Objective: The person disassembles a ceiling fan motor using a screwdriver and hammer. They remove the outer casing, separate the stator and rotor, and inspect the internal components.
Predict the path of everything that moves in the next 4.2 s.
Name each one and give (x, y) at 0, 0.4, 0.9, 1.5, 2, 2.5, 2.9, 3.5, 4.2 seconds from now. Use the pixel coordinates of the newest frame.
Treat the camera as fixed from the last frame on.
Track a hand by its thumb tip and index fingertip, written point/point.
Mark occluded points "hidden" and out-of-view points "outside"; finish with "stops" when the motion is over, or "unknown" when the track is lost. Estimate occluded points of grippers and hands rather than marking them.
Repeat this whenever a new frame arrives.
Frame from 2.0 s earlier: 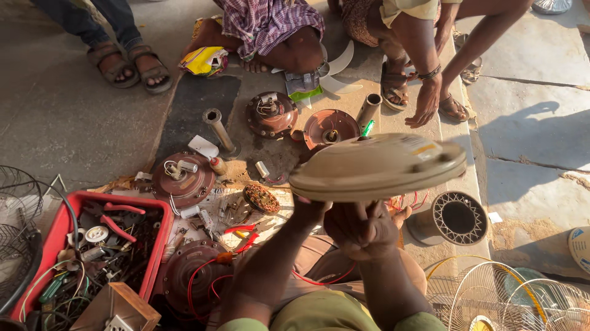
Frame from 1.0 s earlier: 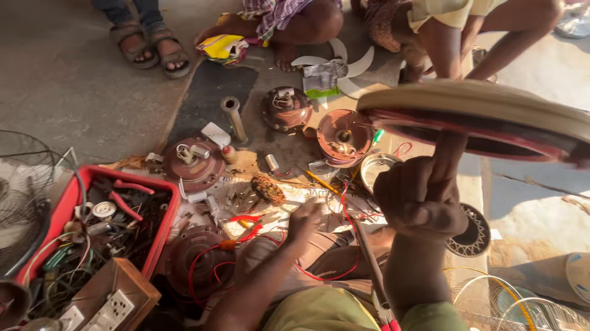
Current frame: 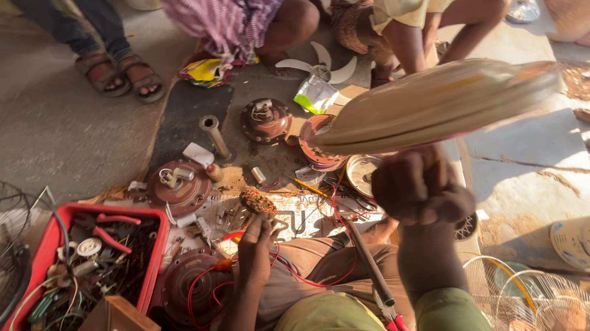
beige fan motor casing with pink rotor ring: (433, 109) (384, 170) (382, 194) (375, 190) (325, 190) (300, 205) (319, 198) (322, 200) (314, 192)
left hand: (266, 223)/(270, 215) (226, 210)/(267, 147) (238, 238)/(270, 145) (254, 213)/(287, 154) (287, 252)/(284, 190) (289, 236)/(294, 239) (315, 219)/(320, 222) (327, 226)/(329, 230) (270, 222)/(289, 247)
right hand: (432, 214)/(425, 172) (396, 261)/(397, 243) (384, 226)/(374, 202) (353, 254)/(332, 228) (337, 272)/(302, 226) (342, 239)/(326, 208) (397, 220)/(395, 217) (395, 222)/(393, 223) (401, 216)/(398, 218)

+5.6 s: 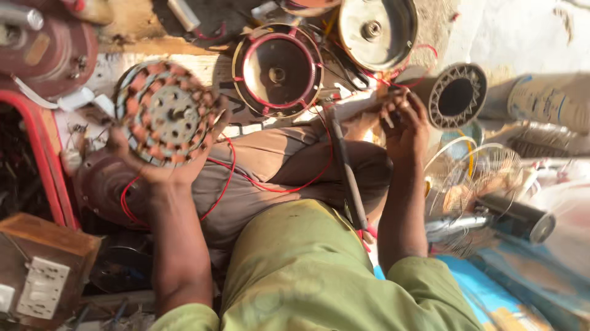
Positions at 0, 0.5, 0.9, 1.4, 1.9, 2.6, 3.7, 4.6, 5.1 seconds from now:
copper-wound stator with shaft: (167, 113) (134, 198) (109, 248) (93, 260) (78, 269) (77, 277) (67, 247) (6, 288) (24, 294)
left hand: (123, 127)/(174, 88) (100, 285)/(72, 186) (149, 315)/(29, 232) outside/(7, 255) outside outside outside/(25, 239) outside outside
right hand: (407, 105)/(410, 95) (365, 122)/(367, 106) (173, 241)/(141, 201) (142, 249)/(93, 220) (137, 255)/(76, 220) (130, 269)/(66, 233) (122, 183)/(80, 185) (195, 254)/(166, 219) outside/(62, 276)

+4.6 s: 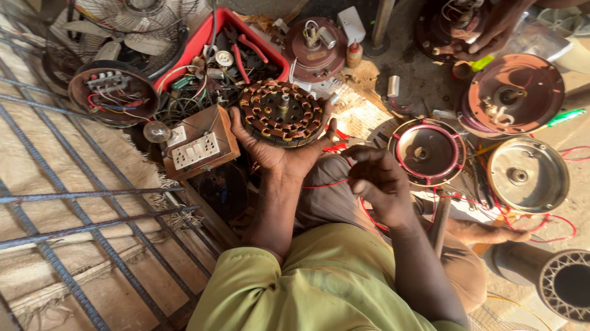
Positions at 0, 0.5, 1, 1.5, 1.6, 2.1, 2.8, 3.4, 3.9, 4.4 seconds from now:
copper-wound stator with shaft: (283, 113) (291, 120) (302, 117) (303, 116) (303, 114) (312, 118) (314, 119) (324, 123) (323, 123) (343, 136)
left hand: (234, 109)/(280, 84) (254, 111)/(284, 88) (267, 109)/(300, 87) (272, 103)/(301, 88) (272, 103)/(300, 87) (286, 108)/(317, 95) (294, 110)/(321, 100) (309, 122)/(329, 115) (305, 122)/(328, 111) (341, 138)/(358, 123)
right hand: (357, 184)/(360, 156) (305, 200)/(321, 125) (309, 193)/(324, 122) (310, 182)/(320, 117) (318, 171)/(327, 112) (343, 128)/(336, 89) (343, 137)/(341, 89) (350, 135)/(344, 95) (394, 129)/(392, 101) (337, 186)/(403, 96)

